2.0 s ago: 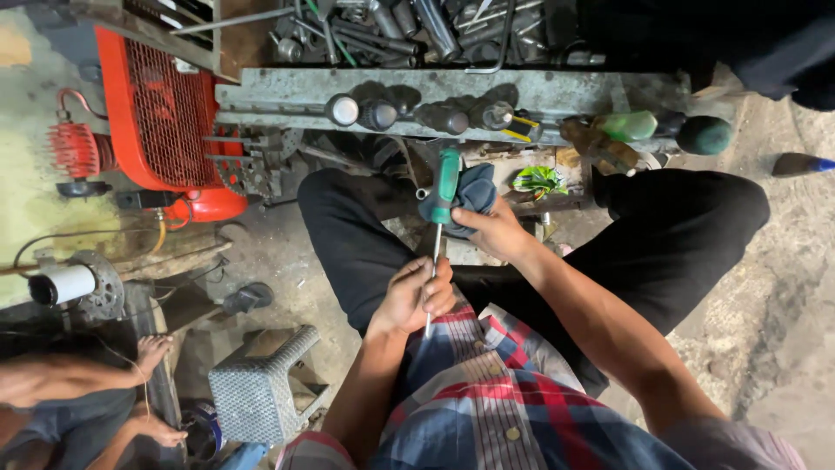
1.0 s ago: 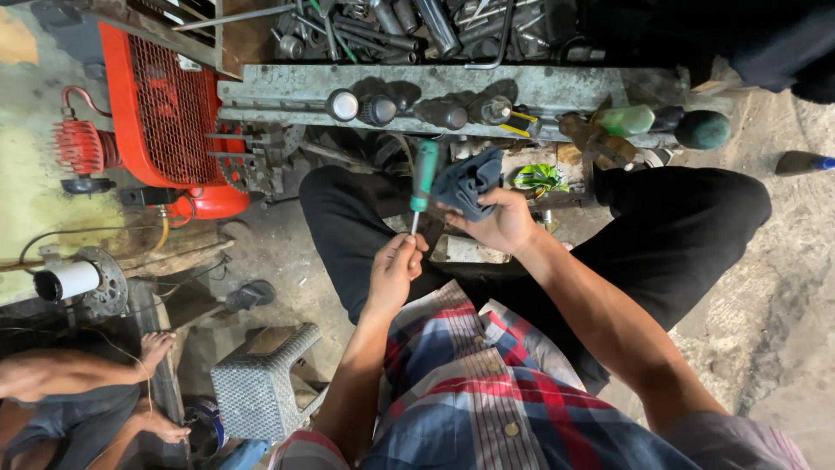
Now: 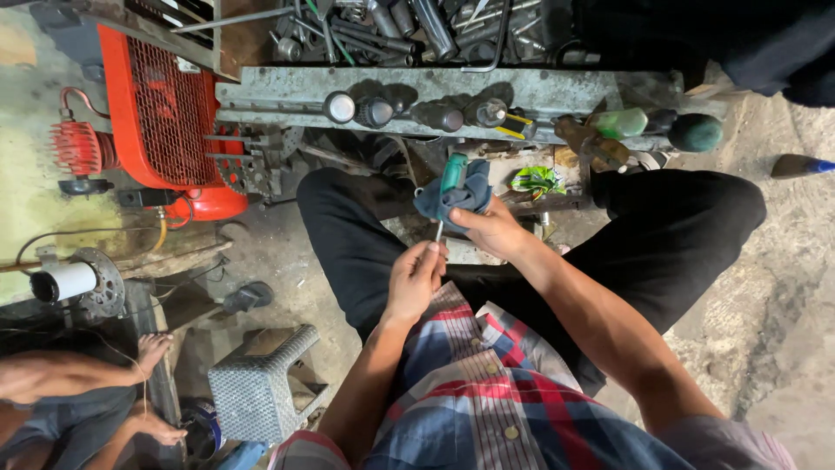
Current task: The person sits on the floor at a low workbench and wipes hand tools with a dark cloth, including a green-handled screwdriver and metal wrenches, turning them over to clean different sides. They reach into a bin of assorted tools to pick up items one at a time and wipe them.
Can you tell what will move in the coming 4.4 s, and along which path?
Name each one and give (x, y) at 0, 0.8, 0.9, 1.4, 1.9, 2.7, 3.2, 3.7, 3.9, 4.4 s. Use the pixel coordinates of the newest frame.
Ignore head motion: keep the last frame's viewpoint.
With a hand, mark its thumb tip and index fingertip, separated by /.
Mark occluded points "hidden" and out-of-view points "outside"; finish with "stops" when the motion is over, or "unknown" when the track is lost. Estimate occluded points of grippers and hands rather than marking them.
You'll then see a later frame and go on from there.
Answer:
green-handled long screwdriver: (449, 191) (481, 178) (492, 173) (484, 213) hidden hidden (496, 195) (543, 173) (536, 175) hidden
dark blue-grey wiping cloth: (459, 193) (481, 187) (486, 182) (539, 178) (547, 228) (505, 214) (531, 205) (525, 193) (521, 194) (516, 208)
left hand: (433, 246)/(447, 253) (458, 234)/(457, 234) (459, 230)/(458, 230) (464, 234)/(464, 231) (473, 223)/(453, 216) (469, 218)/(453, 222) (477, 200)/(466, 225) (463, 221)/(463, 229) (452, 227)/(463, 226) (434, 236)/(426, 245)
right hand: (456, 214)/(442, 193) (468, 198)/(471, 175) (473, 194)/(478, 170) (537, 177)/(540, 161) (538, 217)/(547, 225) (495, 203)/(513, 193) (558, 206)/(541, 182) (508, 184)/(548, 164) (510, 184)/(551, 165) (512, 190)/(535, 180)

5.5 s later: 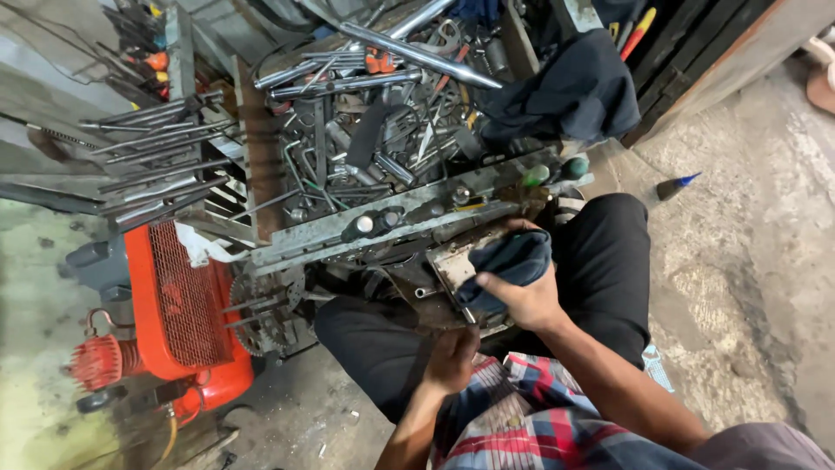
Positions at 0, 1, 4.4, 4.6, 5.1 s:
green-handled long screwdriver: hidden (497, 233) (448, 208) (438, 213) (455, 226)
dark blue-grey wiping cloth: (509, 266) (492, 257) (445, 239) (438, 255) (464, 240)
left hand: (475, 332)/(472, 355) (466, 318)/(475, 317) unknown
right hand: (484, 281)/(513, 226) (477, 258)/(503, 209) (444, 234)/(440, 209) (432, 250)/(429, 222) (461, 215)/(475, 183)

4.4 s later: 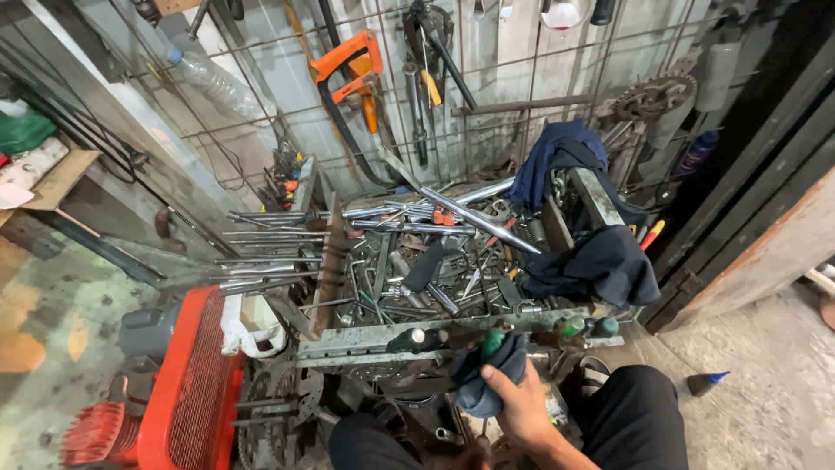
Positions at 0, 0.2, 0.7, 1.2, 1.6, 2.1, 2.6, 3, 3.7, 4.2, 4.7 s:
green-handled long screwdriver: (492, 347) (483, 350) (496, 367) (519, 375) (490, 395) (482, 412) (459, 418) (448, 404) (424, 259) (457, 248) (467, 271)
dark blue-grey wiping cloth: (485, 376) (476, 389) (504, 377) (532, 390) (500, 413) (513, 445) (488, 448) (483, 427) (583, 425) (561, 430) (559, 427)
right hand: (486, 370)/(484, 347) (472, 383)/(473, 358) (504, 353)/(518, 329) (550, 368)/(493, 339) (513, 401)/(469, 384) (493, 439)/(492, 431) (476, 440)/(473, 427) (477, 435)/(474, 407) (577, 410)/(571, 413) (557, 410)/(551, 419) (556, 410)/(549, 415)

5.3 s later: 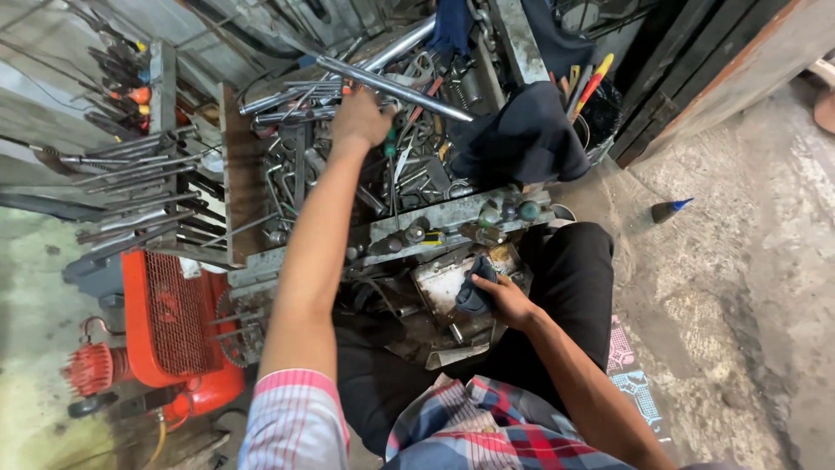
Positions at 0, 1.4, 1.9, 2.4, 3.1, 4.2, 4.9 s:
green-handled long screwdriver: (390, 148) (297, 204) stops
dark blue-grey wiping cloth: (476, 287) (451, 305) (436, 310) (425, 310) (426, 317) (424, 314) (413, 318)
left hand: (392, 111)/(372, 100) (446, 322)/(437, 312) (425, 314)/(417, 310) (409, 313)/(404, 306) (413, 329)/(409, 317) (412, 295)/(417, 294) (406, 303)/(405, 299)
right hand: (475, 277)/(469, 282) (471, 317)/(456, 281) (453, 318)/(459, 299) (454, 309)/(452, 313) (460, 310)/(455, 314) (440, 313)/(437, 306) (420, 337)/(420, 302)

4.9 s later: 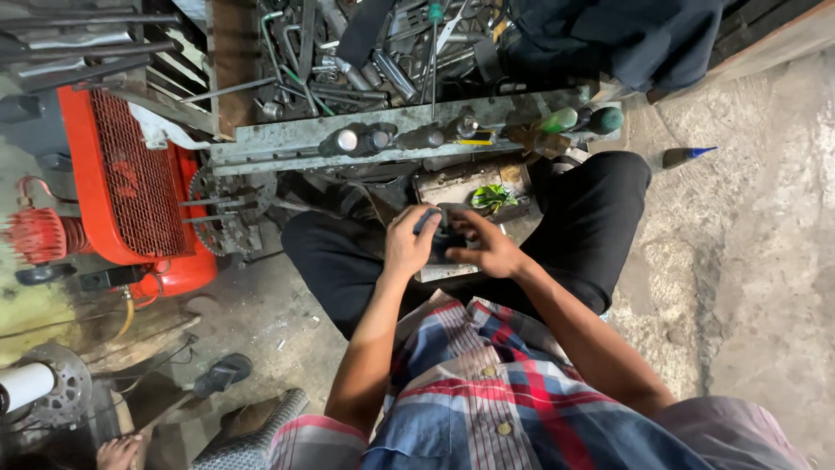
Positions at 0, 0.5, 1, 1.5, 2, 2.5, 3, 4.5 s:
dark blue-grey wiping cloth: (442, 234) (429, 236) (422, 226) (435, 240) (480, 236) (477, 232) (480, 235) (454, 241)
dark green screwdriver with metal cap: (339, 141) (339, 141) (339, 141) (339, 141) (339, 141) (250, 146) (376, 231) (429, 209)
left hand: (438, 216)/(435, 210) (430, 218)/(425, 198) (438, 221)/(436, 208) (428, 219)/(426, 210) (361, 165)/(332, 133) (270, 154)/(234, 129) (376, 234)/(355, 209) (408, 219)/(399, 209)
right hand: (449, 255)/(448, 215) (454, 225)/(447, 215) (445, 237)/(445, 214) (464, 239)/(467, 237) (490, 210)/(485, 223) (495, 210)/(488, 217) (502, 230)/(496, 234) (449, 234)/(458, 232)

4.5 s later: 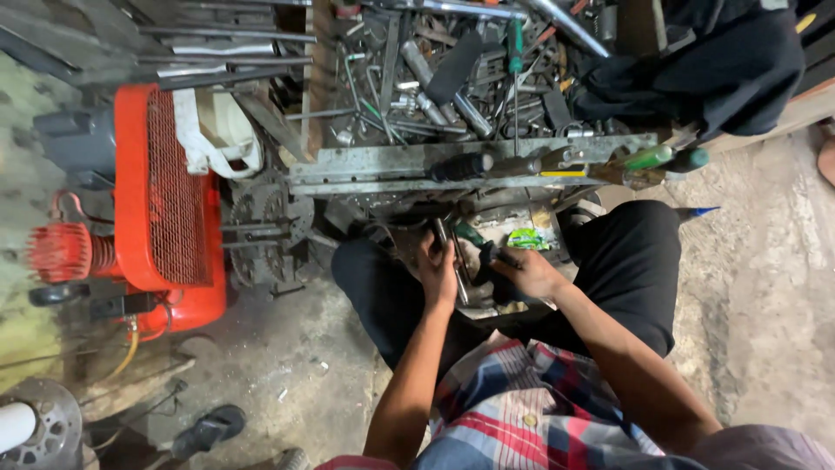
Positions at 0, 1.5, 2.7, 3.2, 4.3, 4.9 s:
dark blue-grey wiping cloth: (498, 272) (519, 281) (500, 285) (524, 294) (489, 304) (464, 288)
dark green screwdriver with metal cap: (475, 239) (483, 245) (474, 265) (454, 259) (451, 256) (446, 261)
left hand: (454, 247)/(443, 238) (462, 249)/(457, 243) (474, 259)/(469, 252) (444, 245)/(434, 248) (444, 254)/(446, 236) (450, 252)/(430, 242)
right hand: (494, 264)/(501, 263) (509, 269)/(511, 266) (502, 285)/(506, 275) (525, 296)/(526, 284) (483, 282)/(482, 276) (472, 287)/(482, 281)

